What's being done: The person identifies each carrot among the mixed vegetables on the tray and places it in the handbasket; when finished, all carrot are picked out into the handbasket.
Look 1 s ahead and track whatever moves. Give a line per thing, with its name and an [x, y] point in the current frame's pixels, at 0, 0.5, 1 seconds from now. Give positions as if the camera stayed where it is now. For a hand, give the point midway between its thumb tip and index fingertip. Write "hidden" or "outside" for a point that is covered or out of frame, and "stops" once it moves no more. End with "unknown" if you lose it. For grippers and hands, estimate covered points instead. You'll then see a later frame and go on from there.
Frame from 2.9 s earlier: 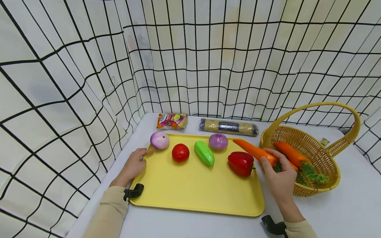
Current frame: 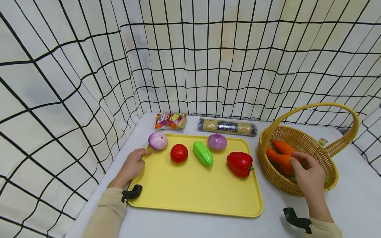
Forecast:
right hand: [284, 155] [296, 152] [282, 152]

